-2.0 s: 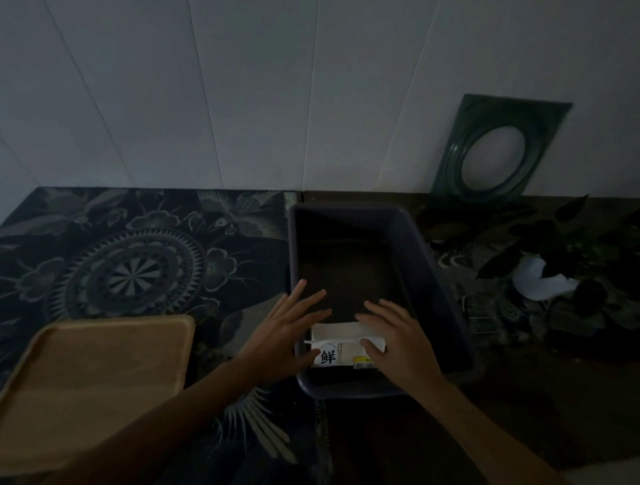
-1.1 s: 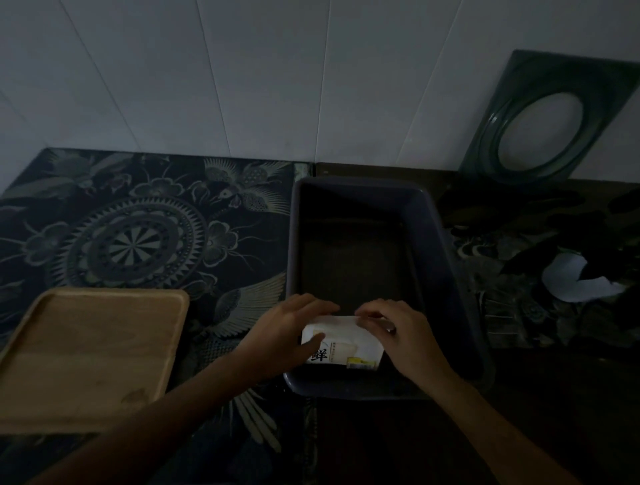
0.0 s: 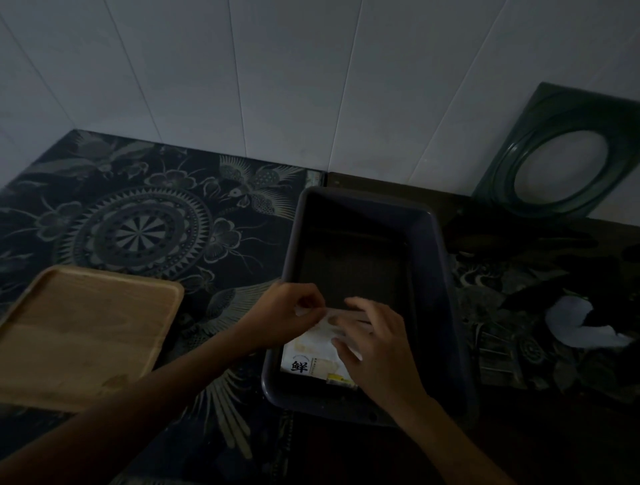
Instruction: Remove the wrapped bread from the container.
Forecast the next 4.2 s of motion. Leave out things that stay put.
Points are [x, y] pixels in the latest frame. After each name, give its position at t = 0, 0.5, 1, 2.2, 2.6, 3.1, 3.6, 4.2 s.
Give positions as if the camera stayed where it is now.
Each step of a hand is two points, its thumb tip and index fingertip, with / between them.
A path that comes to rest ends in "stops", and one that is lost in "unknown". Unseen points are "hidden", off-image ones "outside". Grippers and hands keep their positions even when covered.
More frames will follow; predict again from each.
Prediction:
white paper bread bag: [318, 350] [322, 336] [327, 332] [306, 331] [328, 331] [323, 344] [323, 346] [322, 337]
stack of bread slices: hidden [327, 336] [327, 336] hidden hidden hidden hidden [311, 335]
left hand: [324, 309]/[324, 310] [328, 289]/[329, 286] [320, 276]/[324, 274] [321, 276]/[322, 273] [323, 279]/[325, 275] [314, 288]/[319, 281] [315, 293]/[317, 276] [321, 289]/[323, 262]
right hand: [335, 346]/[336, 323] [329, 347]/[331, 343] [336, 383]/[338, 380] [300, 326]/[309, 302] [300, 350]/[315, 304] [303, 348]/[317, 308] [299, 351]/[315, 308] [308, 328]/[316, 305]

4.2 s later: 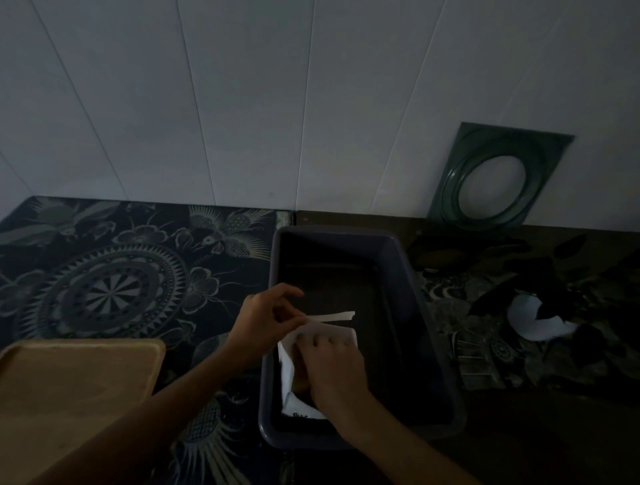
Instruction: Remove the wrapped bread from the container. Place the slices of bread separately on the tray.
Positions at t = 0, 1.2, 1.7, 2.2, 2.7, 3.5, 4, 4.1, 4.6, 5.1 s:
white paper bread bag: [312, 368] [325, 373] stops
stack of bread slices: [302, 368] [341, 287] [309, 299] [169, 343] [73, 409] [83, 445] [82, 441] [80, 442] [81, 450] [81, 450]
slice of brown bread: hidden hidden hidden hidden hidden hidden hidden hidden [46, 438] outside
left hand: [305, 322]/[305, 296] [328, 329]/[323, 263] [274, 299]/[275, 274] [127, 340]/[143, 315] [25, 400]/[54, 383] [56, 431]/[66, 423] [45, 434]/[63, 421] [42, 436]/[61, 422] [34, 436]/[38, 426] outside
right hand: [298, 362]/[303, 338] [358, 286]/[359, 240] [327, 288]/[320, 247] [174, 332]/[195, 299] [79, 400]/[117, 378] [93, 428]/[106, 422] [92, 425]/[108, 420] [92, 424]/[108, 418] [80, 417]/[99, 408] [17, 414]/[42, 407]

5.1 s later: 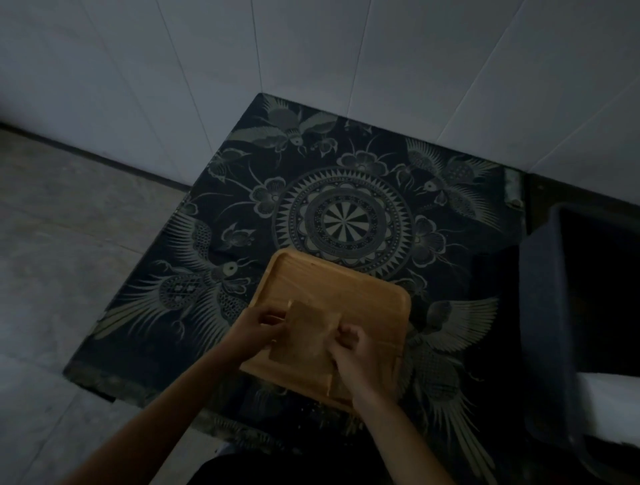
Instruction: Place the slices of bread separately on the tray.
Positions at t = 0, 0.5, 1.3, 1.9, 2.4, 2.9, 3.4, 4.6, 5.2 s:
slice of brown bread: [305, 338] [272, 338] stops
slice of brown bread: hidden hidden hidden hidden hidden [363, 368] [361, 368] [302, 287] [297, 289]
left hand: [284, 327]/[288, 320] [254, 330]/[257, 321] [250, 325]/[256, 320] [248, 324]/[255, 319] [287, 311]/[288, 304] [339, 349]/[333, 340] [345, 361]/[340, 347] [282, 272]/[284, 262] [280, 265]/[283, 264]
right hand: [325, 330]/[334, 327] [293, 335]/[303, 332] [301, 336]/[310, 331] [299, 341]/[306, 336] [334, 322]/[337, 319] [400, 348]/[399, 344] [385, 360]/[391, 356] [319, 287]/[332, 279] [318, 288]/[328, 281]

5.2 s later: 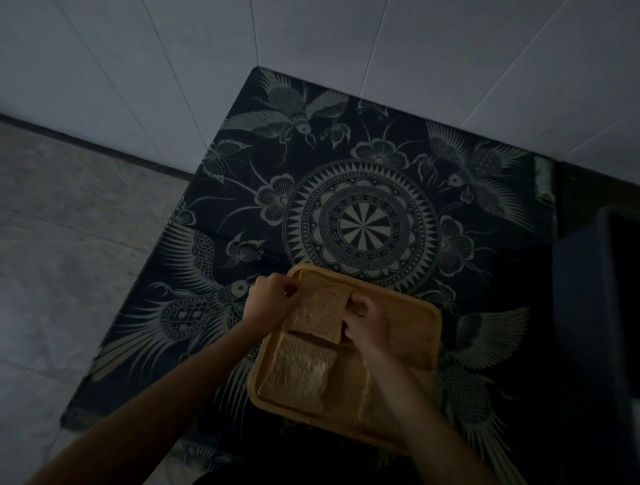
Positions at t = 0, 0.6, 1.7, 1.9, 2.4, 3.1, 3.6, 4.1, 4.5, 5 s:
slice of brown bread: hidden hidden [398, 403] [399, 402] [389, 401] [401, 395] [410, 340] [403, 333] stops
left hand: [299, 288]/[301, 285] [299, 293]/[294, 296] [370, 387]/[363, 378] [372, 391]/[365, 378] [360, 400]/[358, 388] [374, 388]/[374, 385] [384, 334]/[382, 328] [379, 327]/[377, 321] [377, 335]/[376, 325] [375, 339]/[374, 320]
right hand: [340, 308]/[349, 298] [338, 310]/[347, 299] [428, 397]/[428, 391] [422, 396]/[423, 387] [412, 403]/[415, 396] [416, 394]/[418, 387] [430, 340]/[433, 331] [420, 334]/[425, 326] [422, 341]/[425, 331] [434, 352]/[433, 340]

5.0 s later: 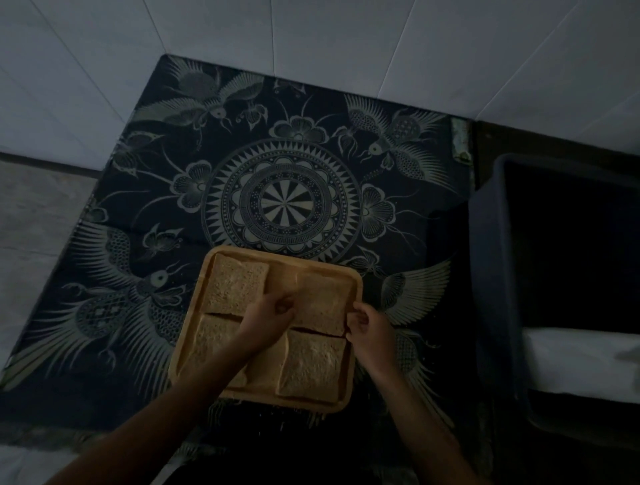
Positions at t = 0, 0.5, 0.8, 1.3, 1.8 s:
left hand: [293, 308]/[294, 291] [281, 327]/[283, 311] [281, 330]/[286, 312] [283, 333]/[286, 313] [279, 323]/[283, 298]
right hand: [352, 313]/[354, 302] [348, 335]/[349, 325] [349, 336]/[349, 325] [348, 337]/[349, 325] [339, 325]/[344, 312]

